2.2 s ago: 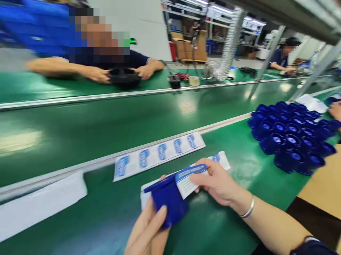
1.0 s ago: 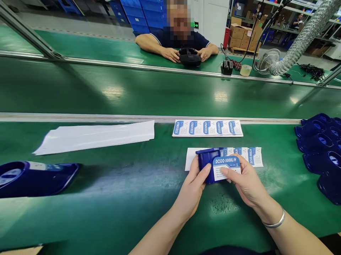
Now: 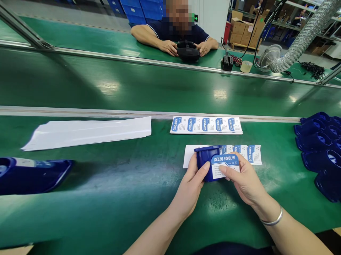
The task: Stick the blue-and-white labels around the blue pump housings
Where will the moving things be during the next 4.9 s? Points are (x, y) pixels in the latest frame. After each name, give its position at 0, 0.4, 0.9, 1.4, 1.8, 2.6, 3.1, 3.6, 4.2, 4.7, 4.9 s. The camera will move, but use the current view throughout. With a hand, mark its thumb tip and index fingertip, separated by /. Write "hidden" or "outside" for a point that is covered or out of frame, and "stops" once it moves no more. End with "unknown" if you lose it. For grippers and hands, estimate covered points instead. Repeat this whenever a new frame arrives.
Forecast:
blue pump housing: (208, 163) (208, 163) (208, 163) (208, 163) (208, 162) (213, 166) (215, 167) (214, 166) (210, 164) (202, 159) (202, 160)
blue-and-white label: (225, 166) (225, 166) (225, 166) (225, 166) (225, 166) (230, 172) (231, 172) (230, 172) (225, 169) (218, 161) (218, 164)
left hand: (209, 159)/(203, 146) (209, 159)/(204, 147) (209, 159)/(207, 148) (209, 159)/(204, 147) (213, 163)/(208, 148) (222, 171)/(217, 152) (223, 174)/(218, 152) (220, 171)/(216, 152) (210, 160)/(209, 149) (201, 155)/(200, 144) (207, 160)/(204, 148)
right hand: (220, 167)/(225, 163) (220, 167)/(225, 163) (220, 167)/(225, 164) (220, 168)/(225, 164) (219, 167)/(224, 163) (229, 165)/(229, 171) (227, 162)/(229, 168) (238, 158)/(234, 151) (225, 182)/(214, 168) (245, 178)/(238, 172) (239, 159)/(236, 161)

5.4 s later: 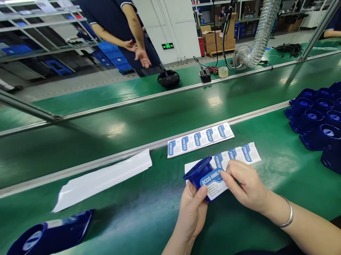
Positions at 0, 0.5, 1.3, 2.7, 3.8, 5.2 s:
blue pump housing: (202, 178) (203, 188) (217, 185) (220, 185) (217, 183) (217, 190)
blue-and-white label: (214, 183) (210, 194) (215, 189) (217, 188) (214, 186) (217, 197)
left hand: (205, 182)/(202, 166) (199, 196)/(198, 176) (209, 174)/(228, 181) (216, 186)/(220, 171) (214, 177)/(219, 171) (215, 181)/(220, 173)
right hand: (224, 174)/(234, 186) (220, 180)/(232, 192) (221, 167)/(211, 161) (221, 171)/(218, 153) (220, 169)/(213, 160) (222, 181)/(211, 169)

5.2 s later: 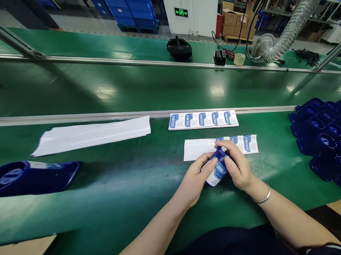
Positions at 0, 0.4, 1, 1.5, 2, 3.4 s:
blue pump housing: (217, 166) (218, 164) (215, 171) (215, 164) (216, 170) (149, 155)
blue-and-white label: (216, 172) (215, 168) (212, 177) (211, 168) (211, 173) (156, 151)
left hand: (217, 158)/(221, 154) (228, 174)/(221, 155) (215, 155)/(216, 156) (227, 168)/(219, 159) (225, 163)/(221, 156) (153, 157)/(136, 146)
right hand: (226, 159)/(216, 146) (226, 155)/(218, 142) (225, 166)/(213, 150) (224, 157)/(213, 145) (218, 156)/(213, 144) (229, 143)/(223, 137)

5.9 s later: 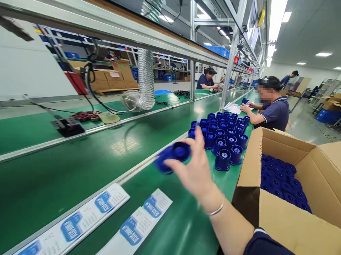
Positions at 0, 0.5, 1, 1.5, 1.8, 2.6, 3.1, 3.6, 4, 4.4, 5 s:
blue pump housing: (173, 157) (145, 198) outside outside outside outside outside outside outside outside outside

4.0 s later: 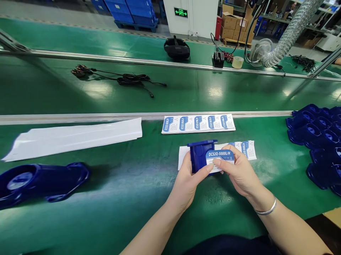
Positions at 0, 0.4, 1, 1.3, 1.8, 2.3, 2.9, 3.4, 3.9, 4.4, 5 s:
blue pump housing: (202, 157) (202, 157) (202, 158) (200, 158) (197, 155) (200, 157) (198, 163) (214, 169) (216, 166) stops
blue-and-white label: (220, 161) (220, 161) (219, 161) (217, 159) (214, 159) (214, 164) (204, 171) (212, 172) (213, 168) stops
left hand: (214, 162)/(207, 147) (214, 162)/(207, 147) (209, 158)/(204, 147) (209, 159)/(204, 147) (202, 157)/(201, 146) (204, 162)/(204, 152) (192, 168)/(199, 152) (204, 156)/(225, 166) (208, 156)/(222, 160) (212, 161)/(214, 153) (214, 161)/(217, 153)
right hand: (214, 161)/(220, 159) (215, 161)/(222, 159) (212, 162)/(218, 160) (216, 158)/(218, 158) (224, 152)/(225, 153) (226, 155)/(235, 171) (217, 157)/(221, 160) (229, 148)/(214, 142) (227, 148)/(220, 140) (222, 146)/(224, 137) (220, 152)/(224, 136)

